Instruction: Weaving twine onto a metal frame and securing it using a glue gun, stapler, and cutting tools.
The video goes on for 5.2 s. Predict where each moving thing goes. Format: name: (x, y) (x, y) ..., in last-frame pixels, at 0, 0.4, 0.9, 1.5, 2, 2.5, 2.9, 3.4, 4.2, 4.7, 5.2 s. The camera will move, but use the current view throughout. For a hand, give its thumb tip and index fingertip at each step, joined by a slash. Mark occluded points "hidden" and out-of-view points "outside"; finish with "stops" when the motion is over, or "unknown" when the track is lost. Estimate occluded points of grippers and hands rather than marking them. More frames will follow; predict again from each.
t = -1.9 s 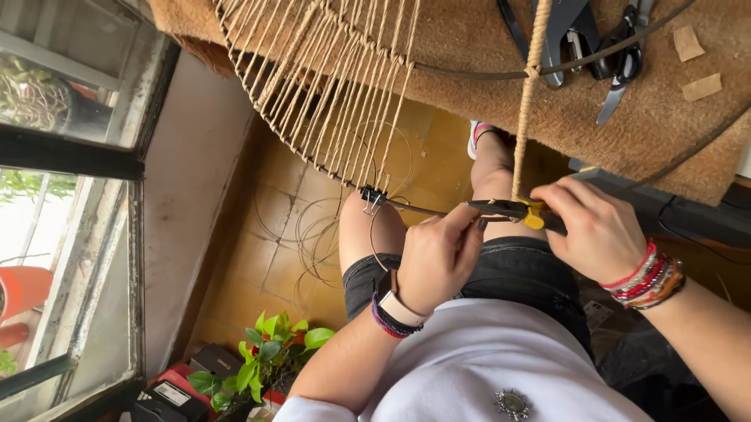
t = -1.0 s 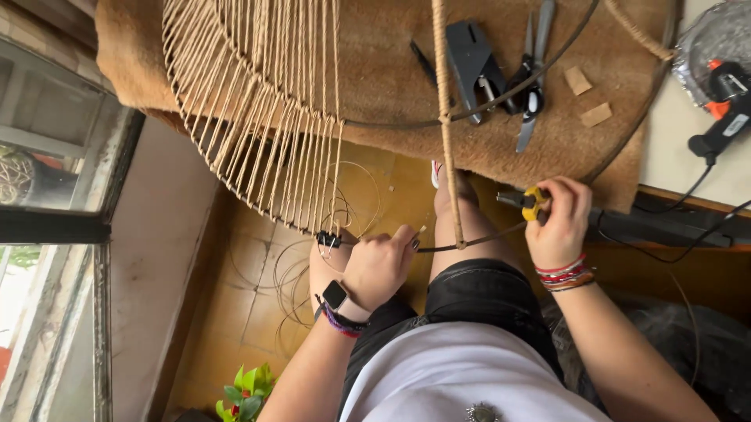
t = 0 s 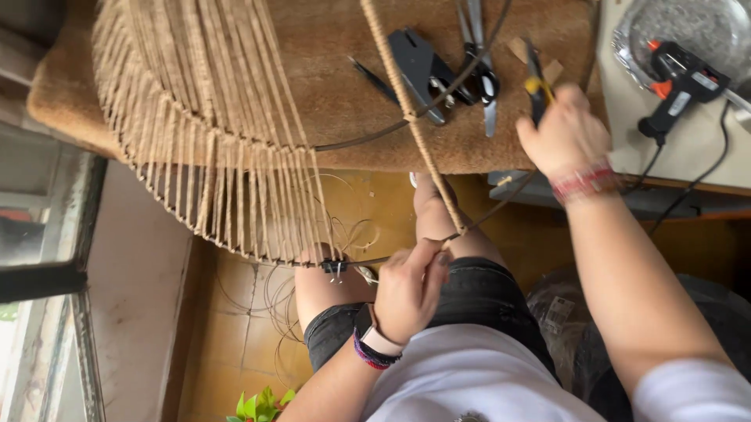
yellow and black pliers: (537, 88) (517, 72) stops
black and orange glue gun: (685, 81) (691, 77) (704, 70) (583, 156) (446, 146) (454, 141) (479, 204) (507, 222) (488, 234) (486, 237) (481, 236)
loose twine strand: (446, 240) (468, 224) (491, 229) (317, 315) (392, 148) (399, 154) (400, 182) (385, 182) (399, 198) stops
left hand: (440, 256)/(448, 260) (464, 237)/(472, 226) (487, 245)/(490, 233) (299, 157)/(314, 142) (389, 128)/(382, 132) (366, 113)/(377, 114) (420, 202)/(432, 195) (408, 211)/(421, 205) stops
right hand: (523, 119)/(558, 108) (630, 122)/(671, 105) (674, 122)/(713, 98) (565, 211)/(567, 191) (412, 181)/(421, 168) (413, 170)/(425, 170) (444, 236)/(454, 233) (522, 248)/(514, 206) (500, 254)/(521, 217) (499, 253)/(523, 229) (494, 253)/(519, 230)

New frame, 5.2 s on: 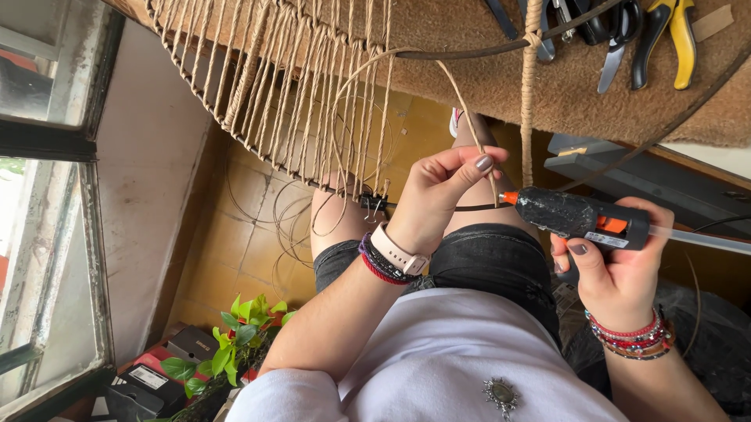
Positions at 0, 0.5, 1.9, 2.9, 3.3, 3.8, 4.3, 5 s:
black and orange glue gun: (581, 218) (580, 219) outside hidden hidden hidden hidden hidden
loose twine strand: (479, 147) (478, 148) (461, 152) (450, 148) (424, 139) (397, 147) (395, 152) (397, 153)
left hand: (489, 162)/(504, 155) (488, 161)/(505, 155) (465, 164)/(477, 160) (357, 137)/(367, 132) (385, 194)/(377, 181) (380, 193)/(371, 176) (388, 191)/(381, 177) (387, 182)/(389, 175)
right hand: (576, 238)/(614, 219) (574, 238)/(615, 221) outside (445, 168)/(439, 176) (421, 153)/(414, 157) (392, 153)/(398, 159) stops

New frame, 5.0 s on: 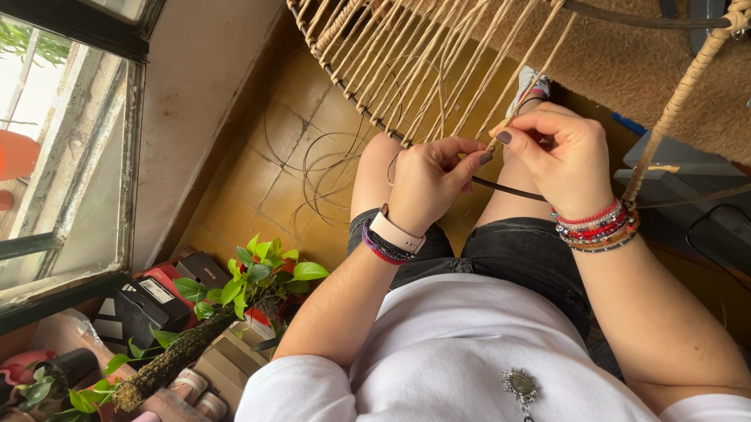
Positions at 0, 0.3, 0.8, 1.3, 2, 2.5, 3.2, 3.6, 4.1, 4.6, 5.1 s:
yellow and black pliers: outside outside outside outside outside outside outside outside (617, 206) (556, 180) (536, 173)
loose twine strand: (507, 124) (507, 124) (508, 124) (507, 130) (507, 130) (499, 138) (493, 132) (486, 130) (485, 136) (503, 130) (501, 131)
left hand: (485, 154)/(487, 146) (486, 153)/(487, 148) (484, 153)/(487, 149) (485, 153)/(486, 148) (483, 152)/(484, 148) (486, 154)/(480, 152) (479, 158)/(474, 159) (473, 156)/(470, 156) (477, 154)/(476, 148) (489, 152)/(481, 154) (487, 152)/(479, 157)
right hand: (497, 126)/(503, 132) (499, 128)/(503, 134) (500, 129)/(503, 137) (496, 140)/(499, 142) (499, 138)/(501, 144) (610, 132)/(597, 137) outside outside (621, 248)/(596, 218) (590, 216)/(577, 160) (567, 190)/(554, 159)

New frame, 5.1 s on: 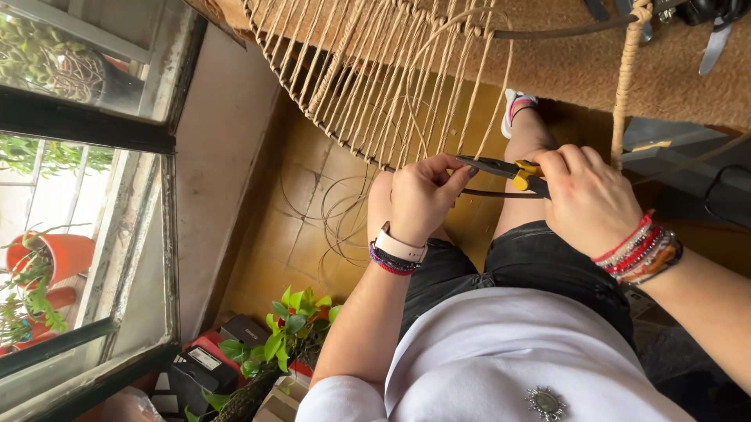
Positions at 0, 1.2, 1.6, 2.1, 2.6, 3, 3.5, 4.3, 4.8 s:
left hand: (472, 167)/(467, 173) (428, 178)/(409, 204) (444, 194)/(410, 216) (467, 169)/(469, 171) (464, 175)/(467, 173) (468, 177)/(465, 176) (464, 175)/(466, 177) (466, 163)/(472, 166) (467, 164)/(474, 159)

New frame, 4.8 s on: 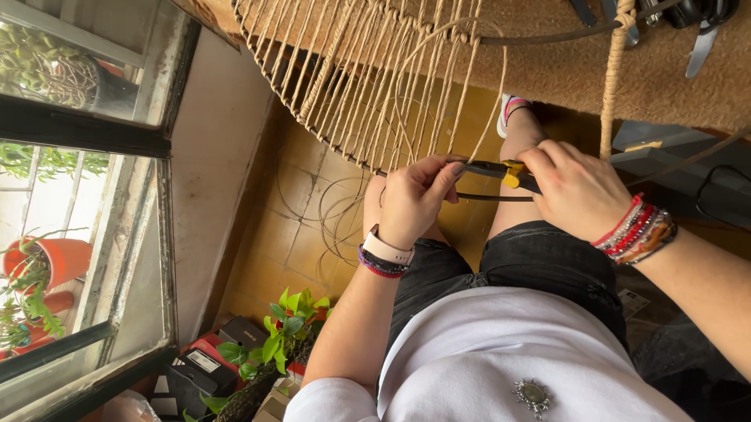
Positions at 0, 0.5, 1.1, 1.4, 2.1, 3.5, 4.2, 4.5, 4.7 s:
yellow and black pliers: (512, 173) (510, 179) (656, 155) outside outside hidden hidden hidden hidden
dark gray stapler: (628, 19) (628, 19) (628, 19) (628, 19) outside (535, 196) (543, 189) (497, 170) (510, 101)
loose twine strand: (475, 150) (469, 159) (490, 131) (498, 122) (498, 122) (477, 157) (481, 156) (481, 156) (482, 148)
left hand: (458, 168)/(465, 163) (456, 179)/(460, 173) (475, 164)/(482, 140) (586, 167)/(601, 150) (553, 180)/(571, 170) (458, 184)/(461, 169) (426, 210)/(443, 227) (464, 178)/(486, 160) (466, 145)/(482, 144)
right hand: (546, 186)/(527, 162) (544, 180)/(525, 164) (670, 183)/(666, 143) (728, 67)/outside (612, 24)/outside (577, 219)/(573, 184) (577, 213)/(572, 173) (527, 194)/(501, 148) (530, 162)/(502, 127)

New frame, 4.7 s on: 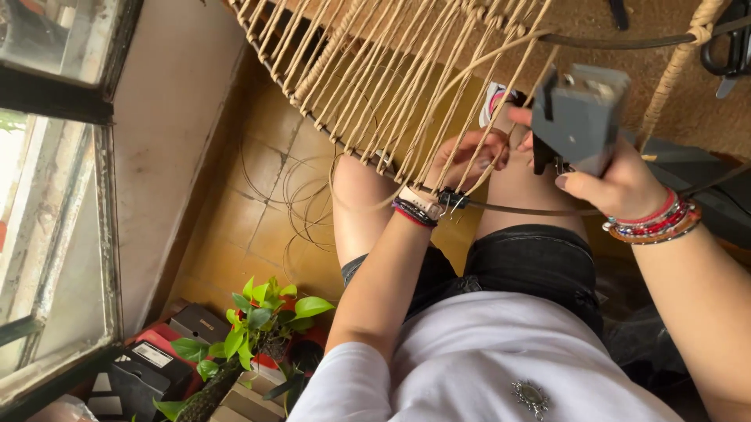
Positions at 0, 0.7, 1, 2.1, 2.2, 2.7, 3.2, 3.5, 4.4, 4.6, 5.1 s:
dark gray stapler: (577, 120) (607, 214) (555, 228) (530, 227) (531, 225) (532, 226) (535, 227) (534, 224) (750, 169) (735, 83) (673, 7)
loose twine strand: (499, 155) (513, 159) (519, 164) (509, 157) (509, 155) (510, 160) (510, 161) (506, 160) (514, 157) stops
left hand: (479, 149)/(496, 150) (502, 157)/(529, 148) (501, 160)/(535, 158) (484, 143)/(538, 149) (482, 139)/(535, 147) (490, 147)/(538, 149) (495, 150)/(539, 147) (482, 147)/(536, 148) (456, 245)/(463, 245) (485, 195)/(493, 188) (462, 220)/(436, 232)
right hand: (556, 178)/(528, 136) (611, 244)/(613, 211) (581, 265)/(584, 213) (552, 264)/(558, 225) (553, 263)/(558, 226) (554, 262)/(562, 225) (556, 262)/(567, 233) (555, 262)/(568, 231) (700, 221)/(696, 206) (702, 128)/(721, 98) (687, 51)/outside

